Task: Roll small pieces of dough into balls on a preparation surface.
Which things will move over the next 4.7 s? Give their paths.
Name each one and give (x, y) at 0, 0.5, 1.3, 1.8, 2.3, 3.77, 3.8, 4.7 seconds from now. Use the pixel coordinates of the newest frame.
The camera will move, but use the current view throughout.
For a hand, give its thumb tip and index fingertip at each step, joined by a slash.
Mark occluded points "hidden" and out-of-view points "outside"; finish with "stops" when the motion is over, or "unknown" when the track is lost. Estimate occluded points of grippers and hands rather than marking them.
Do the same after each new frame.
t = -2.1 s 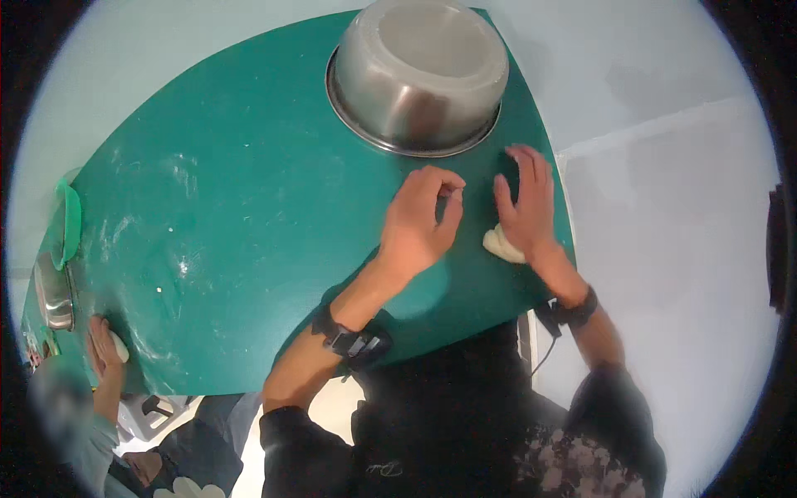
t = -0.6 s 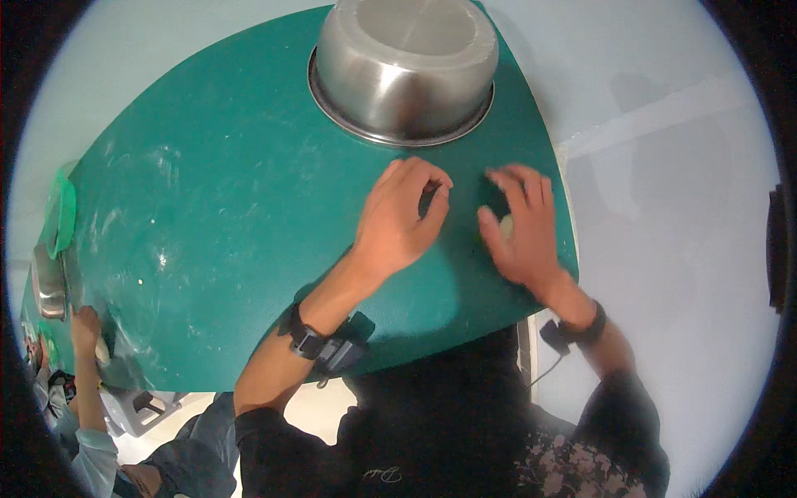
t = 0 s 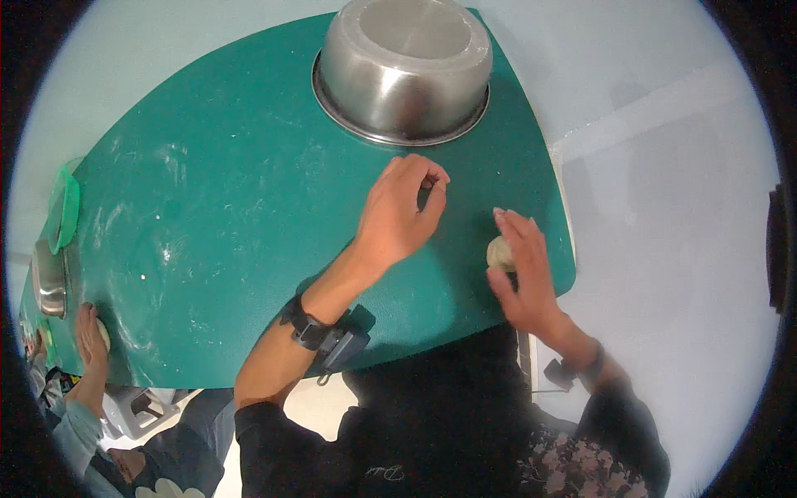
small pale dough ball: (503, 254) (509, 247) (509, 247) (509, 247) (503, 247) (519, 201) (517, 200) (480, 226)
left hand: (439, 185)/(440, 178) (436, 188)/(437, 180) (439, 188)/(440, 180) (440, 189)/(441, 181) (439, 190)/(438, 185) (442, 189)/(443, 183) (444, 189)/(445, 182) (465, 218)/(466, 185)
right hand: (494, 264)/(501, 216) (561, 202)/(533, 197) (544, 207)/(521, 210) (568, 196)/(561, 247) (504, 245)/(511, 208) (520, 183)/(542, 147) (523, 173)/(541, 139) (488, 216)/(482, 203)

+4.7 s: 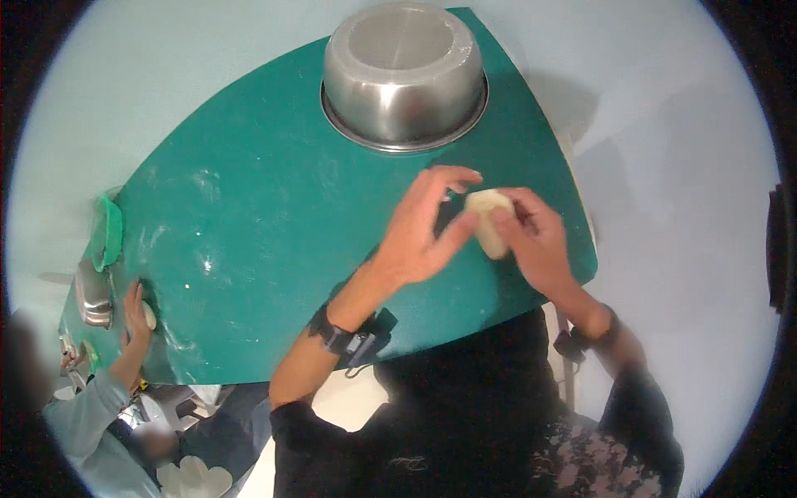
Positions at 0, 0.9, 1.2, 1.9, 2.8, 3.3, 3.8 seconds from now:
small pale dough ball: (491, 220) (363, 232) (390, 223) (354, 267) (402, 282) (415, 267) (400, 303)
left hand: (473, 213)/(472, 181) (350, 242)/(358, 210) (416, 222)/(400, 182) (371, 277)/(351, 255) (421, 292)/(413, 246) (440, 265)/(428, 212) (417, 307)/(410, 280)
right hand: (498, 209)/(493, 198) (524, 191)/(525, 237) (523, 194)/(529, 237) (528, 197)/(525, 234) (536, 198)/(512, 208) (544, 192)/(539, 159) (548, 196)/(540, 217)

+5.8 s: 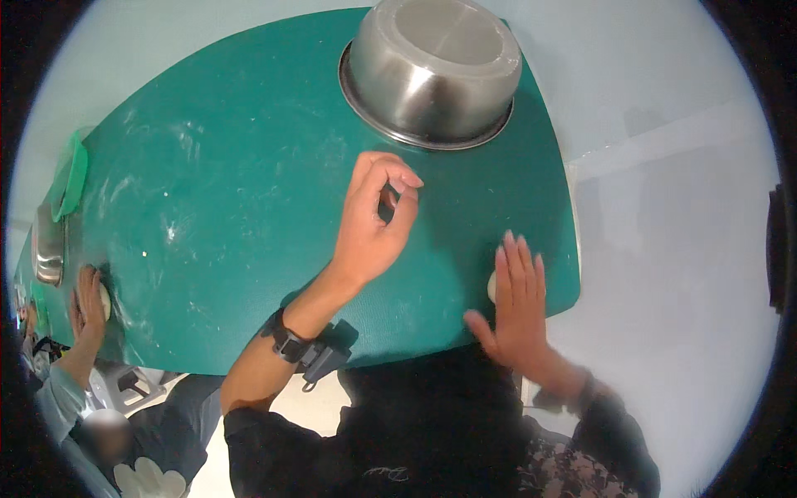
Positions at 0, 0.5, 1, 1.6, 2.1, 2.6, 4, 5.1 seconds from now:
small pale dough ball: (497, 288) (505, 203) (507, 291) (496, 257) (534, 269) (520, 208) (520, 234) (535, 285)
right hand: (465, 319)/(500, 257) (499, 134)/(520, 111) (468, 333)/(482, 276) (478, 257)/(484, 223) (544, 256)/(537, 227) (512, 157)/(530, 120) (503, 219)/(522, 179) (526, 281)/(531, 259)

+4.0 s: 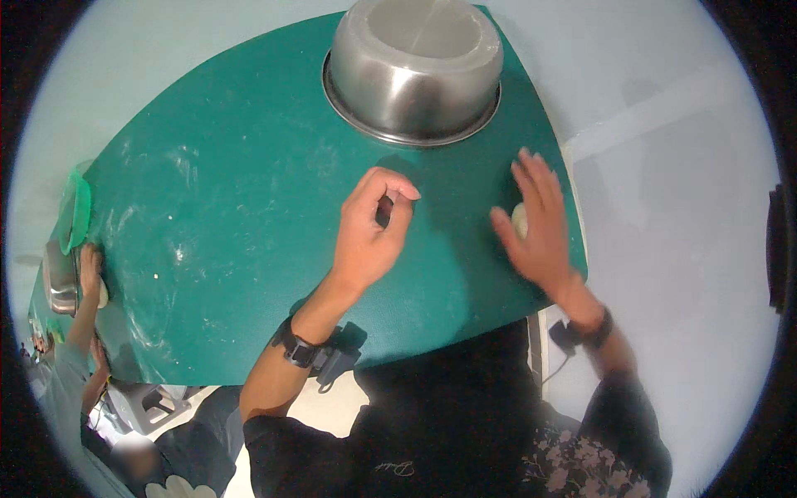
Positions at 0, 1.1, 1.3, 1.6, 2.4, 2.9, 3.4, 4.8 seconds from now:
small pale dough ball: (522, 222) (541, 272) (526, 254) (518, 203) (499, 275) (494, 200) (530, 235) (519, 259)
left hand: (402, 194)/(410, 193) (399, 192)/(406, 191) (402, 193)/(409, 192) (403, 193)/(411, 192) (406, 201)/(413, 201) (404, 198)/(411, 199) (362, 272)/(354, 239) (325, 361)/(318, 345)
right hand: (503, 208)/(518, 166) (532, 269)/(534, 246) (515, 233)/(518, 207) (499, 143)/(506, 113) (468, 321)/(477, 263) (482, 188)/(497, 144) (513, 230)/(524, 207) (498, 244)/(514, 229)

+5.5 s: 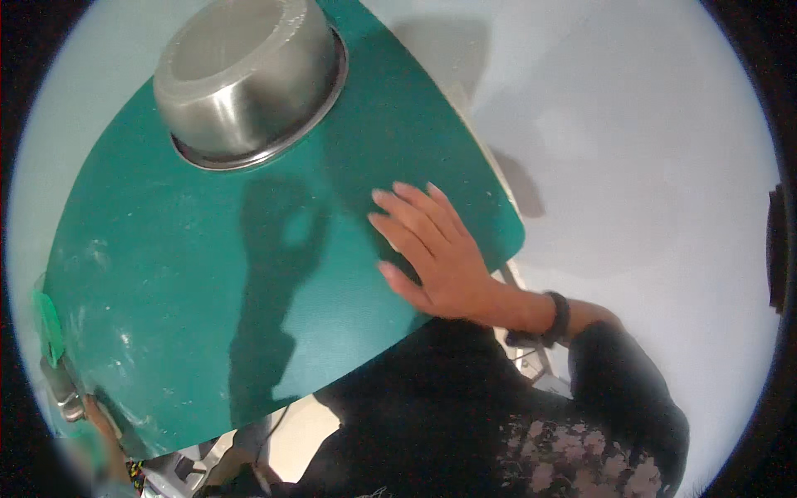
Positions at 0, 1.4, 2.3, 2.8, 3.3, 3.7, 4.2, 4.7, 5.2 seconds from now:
small pale dough ball: hidden (497, 223) (365, 290) (332, 319) (326, 323) (321, 327) (315, 331) (315, 325) (314, 319)
left hand: (199, 433)/(190, 425) (506, 249)/(501, 182) (353, 320)/(358, 274) (374, 312)/(332, 249) (331, 337)/(312, 296) (351, 212)/(313, 162) (327, 343)/(307, 295) (341, 251)/(303, 198) (333, 320)/(311, 277)
right hand: (387, 268)/(381, 218) (514, 230)/(514, 209) (506, 185)/(477, 187) (340, 126)/(327, 162) (335, 113)/(367, 151) (352, 108)/(348, 128) (335, 148)/(319, 122) (334, 154)/(317, 134) (333, 159)/(319, 134)

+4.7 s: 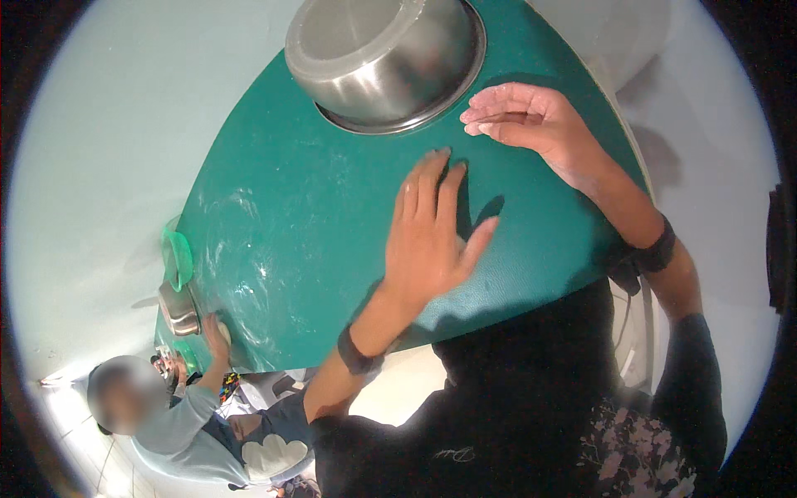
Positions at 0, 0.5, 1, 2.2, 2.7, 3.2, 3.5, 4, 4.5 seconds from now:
small pale dough ball: (452, 283) (453, 277) (453, 255) (420, 273) (422, 272) (438, 265) (450, 187) (444, 238) (438, 285)
left hand: (490, 220)/(458, 165) (470, 281)/(458, 239) (480, 243)/(456, 193) (433, 289)/(425, 263) (446, 269)/(428, 241) (455, 261)/(446, 240) (466, 180)/(455, 159) (503, 169)/(491, 127) (442, 296)/(442, 267)
right hand: (489, 127)/(472, 104) (488, 132)/(474, 105) (489, 141)/(477, 116) (476, 200)/(485, 194) (477, 158)/(492, 166) (469, 168)/(467, 162) (477, 110)/(499, 119) (504, 80)/(545, 113) (488, 141)/(545, 144)

